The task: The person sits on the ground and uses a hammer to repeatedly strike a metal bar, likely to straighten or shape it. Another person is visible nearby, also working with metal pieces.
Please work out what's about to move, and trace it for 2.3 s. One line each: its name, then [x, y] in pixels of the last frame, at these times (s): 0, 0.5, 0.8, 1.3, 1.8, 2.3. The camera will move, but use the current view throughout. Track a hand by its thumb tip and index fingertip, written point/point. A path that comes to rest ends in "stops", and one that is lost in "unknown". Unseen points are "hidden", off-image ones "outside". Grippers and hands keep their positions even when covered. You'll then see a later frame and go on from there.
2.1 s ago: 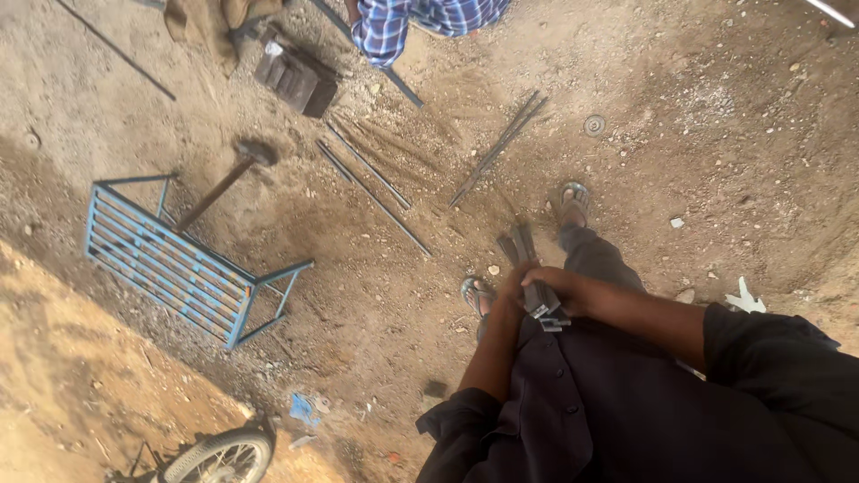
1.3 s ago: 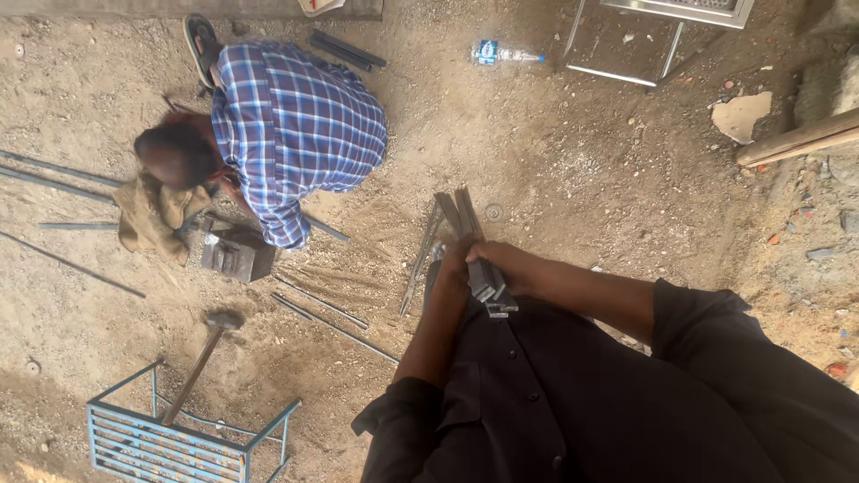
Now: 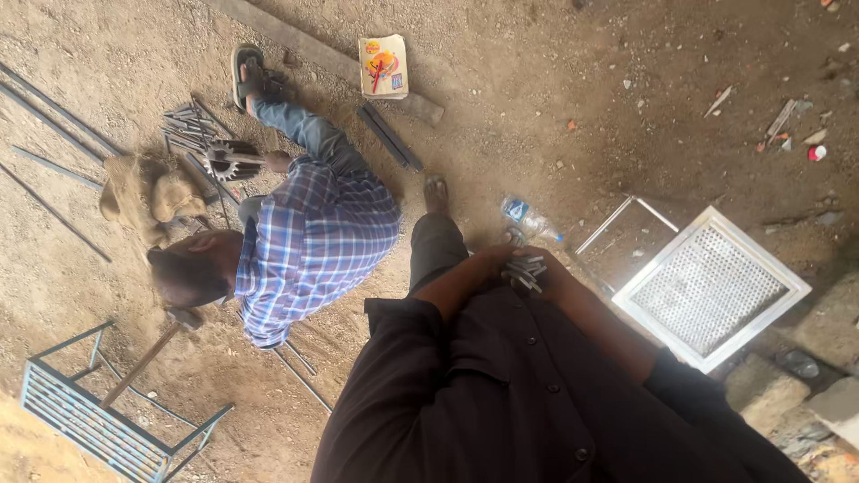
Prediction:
bundle of grey flat metal bars: [521, 266] [479, 169] [424, 49] outside outside outside
left hand: [526, 272]/[531, 273] [490, 181]/[502, 171] [446, 69]/[447, 46] outside outside outside/[417, 9]
right hand: [518, 253]/[508, 261] [482, 147]/[474, 163] [419, 49]/[424, 70] outside outside outside

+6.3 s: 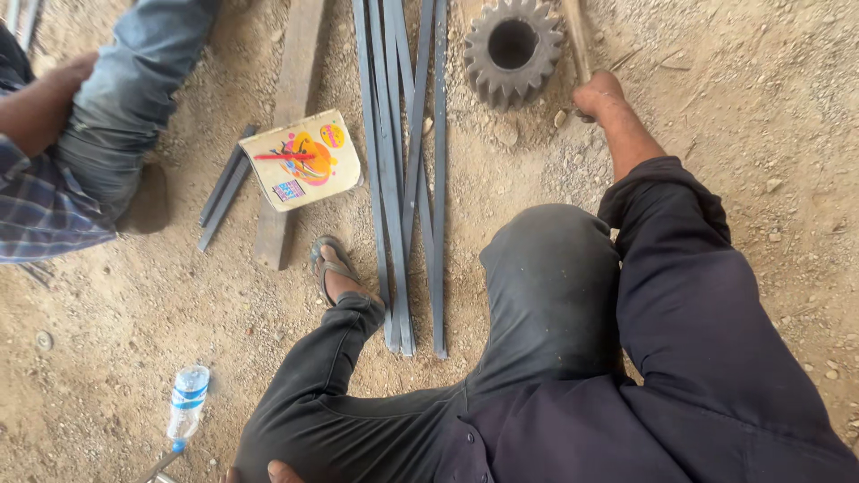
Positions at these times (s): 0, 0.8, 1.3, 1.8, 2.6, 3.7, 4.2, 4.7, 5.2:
short wooden-handled hammer: [578, 34] [825, 190] [808, 118] [744, 200] [672, 292] [611, 320] [651, 316] [694, 299] [628, 285]
single grey flat metal bar: hidden hidden hidden hidden hidden hidden [412, 218] [540, 77] [640, 143]
left hand: [298, 436]/[254, 447] [290, 430]/[249, 408] [460, 320]/[440, 276] [487, 235]/[475, 188] [451, 295]/[449, 276] [412, 307]/[408, 305] [426, 325]/[420, 339] [515, 202]/[515, 205] [611, 154]/[663, 161]
right hand: [579, 86]/[593, 80] [671, 194]/[683, 189] [754, 49]/[798, 17] unknown

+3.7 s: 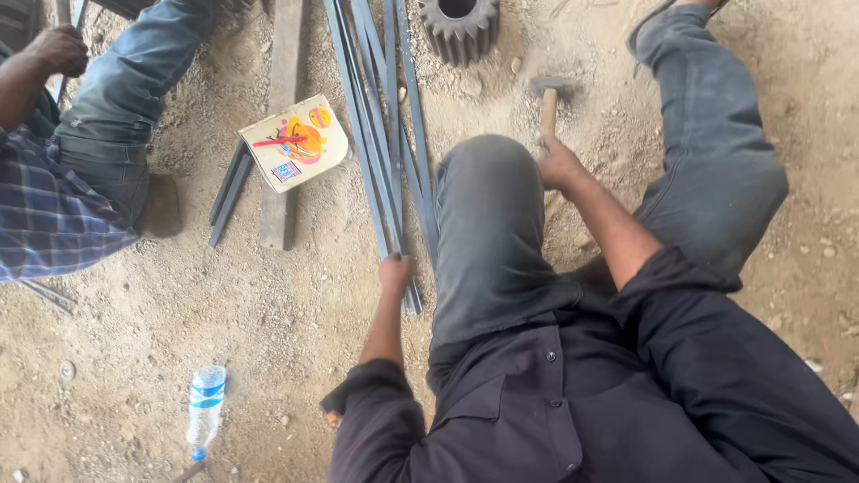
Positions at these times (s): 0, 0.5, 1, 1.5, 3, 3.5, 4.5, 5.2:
short wooden-handled hammer: [549, 118] [551, 112] [561, 97] [551, 116] outside [481, 4] [559, 138] [552, 111]
single grey flat metal bar: hidden [393, 152] outside outside [440, 55] [439, 68] [504, 0] [447, 76]
left hand: [409, 251]/[406, 252] [419, 249]/[418, 268] [475, 104]/[477, 110] outside [429, 165]/[421, 168] [429, 168]/[422, 173] outside [451, 130]/[457, 137]
right hand: [523, 163]/[541, 138] [525, 161]/[519, 164] [545, 175]/[536, 175] [534, 172]/[533, 162] outside [499, 78]/[512, 59] [544, 193]/[553, 198] [537, 176]/[541, 170]

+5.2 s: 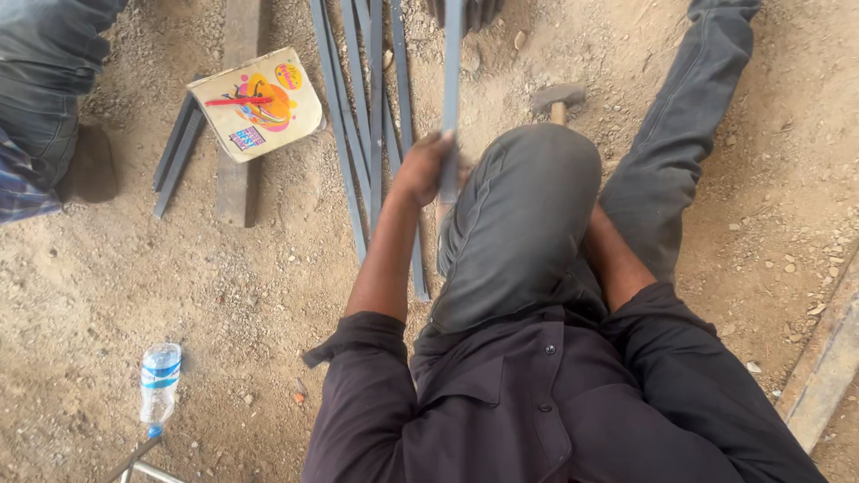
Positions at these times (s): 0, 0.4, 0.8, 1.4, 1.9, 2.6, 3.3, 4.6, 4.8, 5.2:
short wooden-handled hammer: [558, 111] [595, 8] [494, 3] outside [550, 118] [552, 107] [555, 96] [554, 114] stops
single grey flat metal bar: [452, 67] [446, 55] [442, 66] [439, 78] [431, 83] [533, 92] [442, 84] [485, 100] [530, 107] [500, 112]
left hand: [452, 131]/[457, 138] [438, 159]/[444, 174] [431, 175]/[437, 191] [423, 205]/[427, 224] [425, 168]/[434, 189] [504, 39]/[527, 69] [432, 194]/[444, 215] [470, 83]/[492, 111] [500, 53]/[523, 80] [488, 99]/[511, 125]
right hand: [534, 180]/[538, 173] [560, 67]/[576, 48] [502, 61]/[512, 37] [493, 22]/outside [526, 182]/[532, 173] [526, 178]/[535, 169] [538, 163]/[551, 153] [515, 182]/[522, 174] [520, 182]/[527, 173] [522, 169]/[530, 161]

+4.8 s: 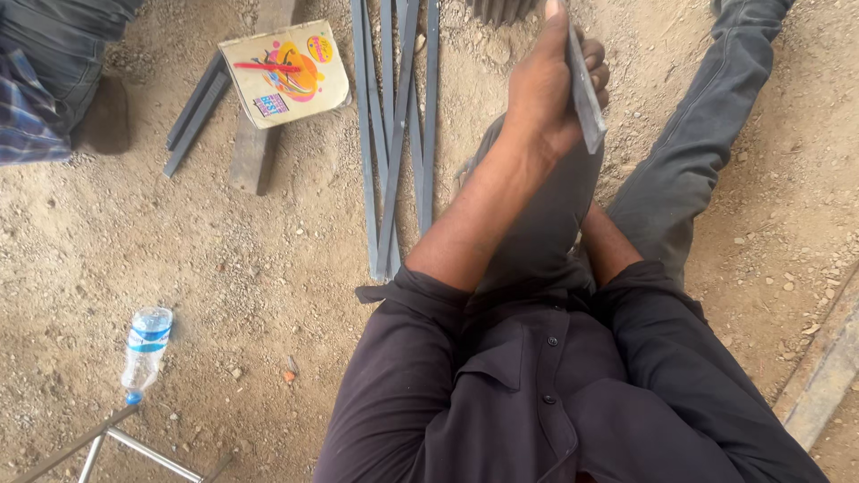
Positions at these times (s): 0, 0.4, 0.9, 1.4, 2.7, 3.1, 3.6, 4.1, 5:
short wooden-handled hammer: [578, 101] [578, 98] [593, 47] outside hidden [577, 99] outside outside [576, 100]
single grey flat metal bar: [577, 67] [543, 76] [469, 62] [465, 67] [562, 56] [480, 55] [467, 67] [466, 74] [517, 75]
left hand: [555, 9]/[574, 39] [533, 61]/[552, 89] [457, 158]/[457, 173] [450, 161]/[450, 179] [558, 8]/[562, 40] [464, 140]/[475, 169] [435, 181]/[442, 211] [431, 207]/[436, 236] [507, 97]/[519, 130]
right hand: [538, 168]/[545, 161] [541, 156]/[548, 150] [569, 118]/[584, 106] [531, 39]/[555, 2] [538, 164]/[549, 153] [546, 169]/[559, 157] [557, 4]/outside outside [540, 165]/[544, 155]

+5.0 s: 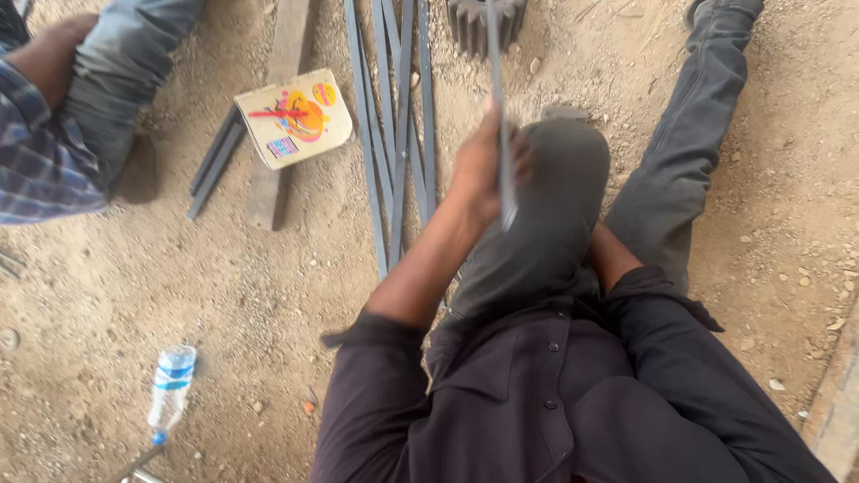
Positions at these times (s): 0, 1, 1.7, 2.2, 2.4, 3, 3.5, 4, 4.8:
short wooden-handled hammer: [564, 114] [564, 111] outside outside outside [569, 116] [570, 122] [570, 128] outside
single grey flat metal bar: [498, 94] [469, 94] [467, 70] [467, 74] [466, 78] [478, 64] [586, 61] [533, 84] [472, 20]
left hand: [491, 114]/[505, 143] [465, 213]/[469, 222] [461, 153]/[466, 169] [455, 179]/[460, 196] [453, 185]/[457, 202] [472, 117]/[483, 141] [571, 10]/[577, 33] [524, 46]/[537, 71] [471, 80]/[472, 94]
right hand: [536, 177]/[539, 167] [536, 175]/[543, 165] [535, 22]/outside [535, 20]/outside [523, 40]/[539, 5] [546, 180]/[545, 171] [552, 179]/[544, 177] [548, 177]/[537, 178] [531, 14]/outside

